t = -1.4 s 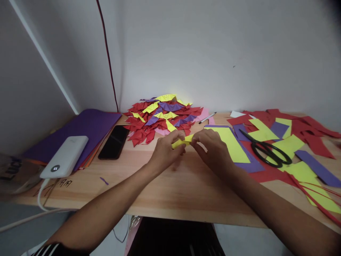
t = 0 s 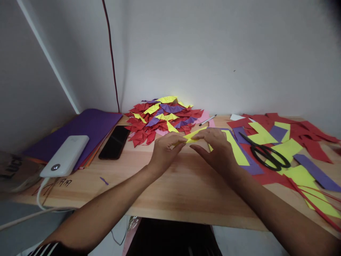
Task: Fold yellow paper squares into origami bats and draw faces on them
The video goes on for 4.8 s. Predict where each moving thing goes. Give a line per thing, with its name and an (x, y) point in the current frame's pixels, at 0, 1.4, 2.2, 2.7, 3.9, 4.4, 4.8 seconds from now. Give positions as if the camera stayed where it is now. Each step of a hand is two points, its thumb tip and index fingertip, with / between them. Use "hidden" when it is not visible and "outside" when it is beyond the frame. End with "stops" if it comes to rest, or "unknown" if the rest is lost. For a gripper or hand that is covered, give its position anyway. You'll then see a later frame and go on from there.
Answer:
folded yellow paper strip: (192, 138) (191, 143) (189, 146) (187, 152) (191, 142) (187, 147) (185, 145)
left hand: (185, 142)/(189, 142) (186, 146)/(185, 139) (187, 147)/(189, 144) (184, 148)/(185, 152) (185, 155)/(189, 146) (186, 146)/(184, 148) (184, 144)/(182, 147)
right hand: (191, 145)/(194, 139) (191, 145)/(192, 139) (192, 144)/(191, 145) (189, 147)/(191, 152) (192, 144)/(197, 148) (190, 147)/(192, 150) (189, 144)/(190, 149)

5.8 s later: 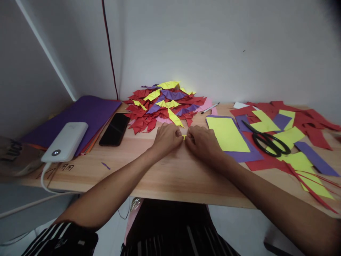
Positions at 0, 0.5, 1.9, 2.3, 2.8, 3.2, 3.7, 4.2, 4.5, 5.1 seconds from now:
right hand: (189, 137)/(190, 139) (192, 139)/(191, 139) (184, 151)/(183, 147) (191, 150)/(192, 148) (185, 154)/(185, 146) (185, 153)/(187, 145) (187, 153)/(190, 145) (191, 150)/(195, 146) (187, 154)/(186, 143) (191, 152)/(191, 142)

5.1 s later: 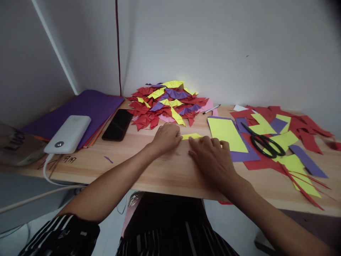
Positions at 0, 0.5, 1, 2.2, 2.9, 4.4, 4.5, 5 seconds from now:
folded yellow paper strip: (187, 137) (187, 136) (187, 136) (191, 132) (190, 142) (193, 137) (193, 138) (189, 128)
left hand: (179, 136)/(176, 139) (179, 136)/(176, 139) (178, 136)/(176, 139) (185, 130)/(182, 132) (188, 138)/(189, 141) (191, 140)/(193, 137) (192, 141)/(194, 139) (189, 127)/(191, 127)
right hand: (192, 150)/(192, 141) (195, 148)/(199, 142) (203, 146)/(207, 137) (197, 133)/(198, 135) (195, 139)/(194, 141) (193, 129)/(198, 135) (193, 130)/(198, 136) (201, 131)/(194, 126)

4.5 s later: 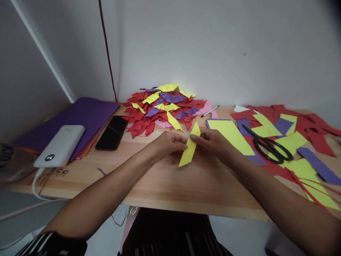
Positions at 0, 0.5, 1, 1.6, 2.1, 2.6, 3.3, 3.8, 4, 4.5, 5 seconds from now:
folded yellow paper strip: (190, 145) (185, 135) (185, 131) (186, 133) (184, 132) (185, 131) (186, 132) (184, 130) stops
left hand: (189, 149)/(192, 146) (185, 134)/(187, 134) (187, 137)/(187, 136) (188, 143)/(193, 140) (187, 138)/(189, 136) (189, 144)/(193, 137) (191, 145)/(193, 139) (188, 142)/(191, 135) (188, 141)/(190, 135) (188, 140)/(187, 132) (190, 142)/(189, 136)
right hand: (190, 136)/(196, 143) (198, 138)/(190, 133) (191, 141)/(190, 143) (190, 141)/(194, 144) (192, 140)/(193, 142) (191, 140)/(193, 144) (192, 141)/(195, 145) (190, 140)/(192, 144) (189, 139)/(192, 143) (189, 138)/(191, 139) (189, 138)/(190, 141)

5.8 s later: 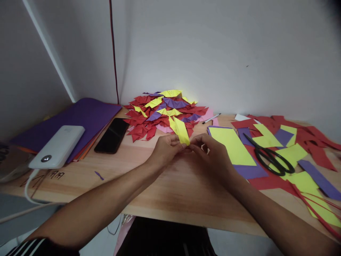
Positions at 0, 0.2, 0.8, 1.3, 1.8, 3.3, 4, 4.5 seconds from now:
folded yellow paper strip: (182, 133) (183, 134) (185, 134) (188, 136) (195, 144) (195, 150) (192, 154) (192, 155)
left hand: (193, 145)/(191, 140) (193, 147)/(192, 142) (191, 148)/(192, 142) (193, 151)/(193, 143) (196, 160)/(197, 142) (189, 149)/(188, 147) (188, 147)/(185, 153) (186, 145)/(182, 152)
right hand: (192, 146)/(192, 146) (193, 146)/(193, 148) (192, 148)/(193, 150) (190, 148)/(195, 153) (190, 149)/(188, 148) (199, 139)/(197, 138) (192, 147)/(195, 155) (193, 148)/(200, 157)

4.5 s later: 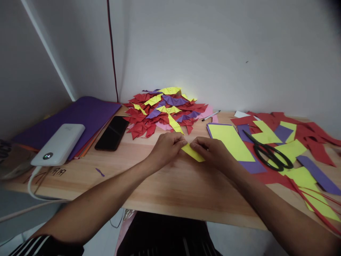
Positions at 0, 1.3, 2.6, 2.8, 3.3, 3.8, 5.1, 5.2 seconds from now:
folded yellow paper strip: (192, 151) (192, 150) (187, 144) (187, 143) (186, 143) (187, 145) (185, 140) (186, 141)
left hand: (185, 142)/(181, 149) (188, 141)/(188, 141) (186, 137)/(189, 128) (186, 133)/(189, 127) (183, 135)/(184, 128) (185, 141)/(186, 129) (188, 141)/(187, 135) (190, 141)/(188, 136)
right hand: (192, 145)/(199, 154) (192, 144)/(198, 153) (191, 145)/(191, 149) (191, 146)/(192, 150) (195, 145)/(189, 140) (194, 150)/(185, 147) (189, 149)/(188, 155) (189, 147)/(193, 158)

